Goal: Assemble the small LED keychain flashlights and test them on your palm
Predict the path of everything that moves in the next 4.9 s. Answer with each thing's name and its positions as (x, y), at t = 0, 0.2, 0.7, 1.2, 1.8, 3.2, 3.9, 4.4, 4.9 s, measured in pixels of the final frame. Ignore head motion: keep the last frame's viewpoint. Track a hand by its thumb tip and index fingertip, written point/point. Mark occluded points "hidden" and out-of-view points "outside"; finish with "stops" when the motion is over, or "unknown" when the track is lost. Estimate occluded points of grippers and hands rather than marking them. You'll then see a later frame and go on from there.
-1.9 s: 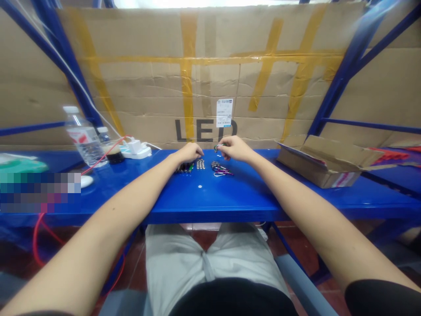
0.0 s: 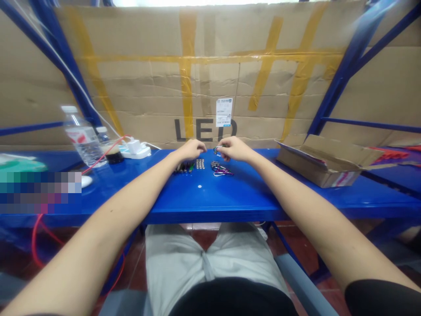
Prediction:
green keychain flashlight with clip: (216, 149) (218, 146) (219, 143) (219, 142) (219, 144) (219, 147) (224, 149) (225, 154) (220, 166)
left hand: (202, 152)/(207, 153) (216, 151)/(216, 145) (218, 146)/(216, 140) (218, 145)/(216, 141) (215, 146)/(216, 141) (214, 138)/(216, 136) (215, 151)/(217, 152) (214, 156)/(215, 159) (183, 144)/(183, 145)
right hand: (216, 149)/(219, 153) (216, 148)/(219, 152) (214, 140)/(219, 137) (215, 141)/(220, 140) (218, 143)/(221, 143) (218, 149)/(223, 146) (224, 150)/(227, 147) (223, 156)/(226, 151) (221, 164)/(221, 165)

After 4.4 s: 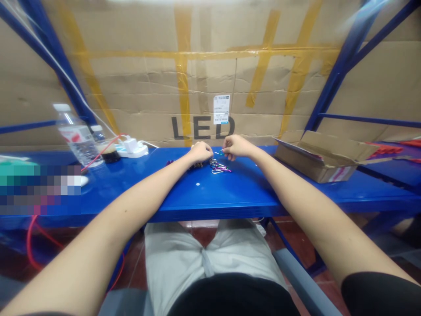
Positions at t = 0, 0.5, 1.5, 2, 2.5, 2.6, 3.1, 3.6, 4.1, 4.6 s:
green keychain flashlight with clip: (223, 152) (218, 164) stops
green flashlight barrel: (191, 165) (191, 165) (191, 165) (191, 165) (191, 165) (191, 165) (190, 164) (212, 144) (219, 144) (218, 144)
left hand: (211, 154)/(213, 156) (180, 142)/(181, 143) (175, 158)/(173, 157) (173, 156)/(173, 156) (178, 156)/(179, 155) (182, 159)/(186, 154) (188, 172)/(191, 161) (213, 152)/(214, 139) (198, 148)/(203, 148) (192, 156)/(204, 156)
right hand: (221, 153)/(224, 149) (219, 161)/(219, 162) (227, 161)/(231, 163) (226, 161)/(230, 162) (226, 161)/(230, 162) (226, 161)/(229, 162) (226, 161)/(230, 163) (211, 144)/(214, 147) (214, 148)/(218, 150) (215, 149)/(218, 152)

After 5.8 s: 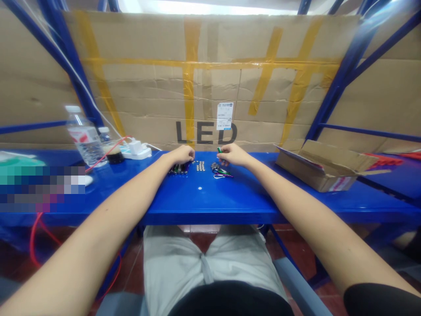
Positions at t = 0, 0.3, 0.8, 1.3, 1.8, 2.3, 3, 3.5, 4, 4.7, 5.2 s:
left hand: (192, 160)/(193, 162) (195, 160)/(198, 160) (195, 161)/(196, 162) (194, 162)/(196, 162) (195, 162)/(199, 161) (203, 151)/(206, 151) (218, 150)/(221, 150) (219, 150)/(220, 150) (217, 148)/(219, 148) (193, 163)/(194, 163) (192, 162)/(194, 162)
right hand: (217, 156)/(220, 159) (217, 156)/(219, 159) (217, 158)/(218, 160) (217, 158)/(217, 160) (217, 158)/(216, 159) (219, 157)/(214, 155) (218, 156)/(215, 154) (217, 154)/(214, 152) (217, 153)/(214, 152) (221, 160)/(215, 159) (217, 163)/(215, 161)

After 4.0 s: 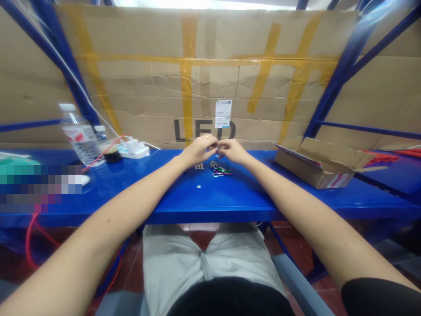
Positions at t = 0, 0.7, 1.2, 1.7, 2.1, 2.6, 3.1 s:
left hand: (216, 146)/(217, 147) (192, 161)/(193, 162) (191, 161)/(193, 161) (193, 160)/(196, 160) (193, 161)/(198, 162) (194, 158)/(196, 158) (217, 153)/(219, 153)
right hand: (216, 152)/(213, 150) (219, 158)/(214, 158) (216, 161)/(214, 159) (218, 160)/(213, 158) stops

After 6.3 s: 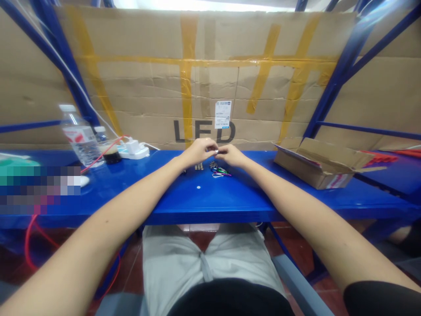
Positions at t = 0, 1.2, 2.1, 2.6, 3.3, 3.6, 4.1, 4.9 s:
green flashlight barrel: (218, 150) (217, 150) (216, 152) (225, 159) hidden hidden hidden (229, 146)
left hand: (215, 152)/(217, 151) (215, 150)/(215, 153) (190, 157)/(192, 158) (201, 156)/(203, 157) (194, 157)/(196, 159) (194, 157)/(195, 159) (193, 156)/(194, 158) (213, 155)/(217, 156)
right hand: (214, 157)/(212, 157) (213, 156)/(215, 159) (215, 156)/(212, 153) (227, 161)/(222, 161) (224, 155)/(221, 157) (224, 155)/(222, 158) (225, 156)/(220, 158) (228, 151)/(225, 150)

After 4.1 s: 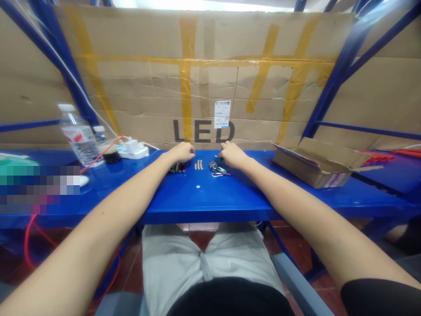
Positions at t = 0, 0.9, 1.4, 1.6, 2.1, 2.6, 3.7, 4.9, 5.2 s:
left hand: (193, 155)/(194, 157) (212, 155)/(217, 156) (219, 162)/(220, 164) (221, 164)/(219, 164) (220, 164)/(222, 166) (224, 165)/(227, 168) (225, 150)/(226, 149) stops
right hand: (225, 156)/(219, 157) (228, 151)/(224, 149) (230, 153)/(226, 150) (231, 152)/(229, 149) (228, 154)/(228, 151) (229, 156)/(227, 153) (227, 157)/(224, 154) stops

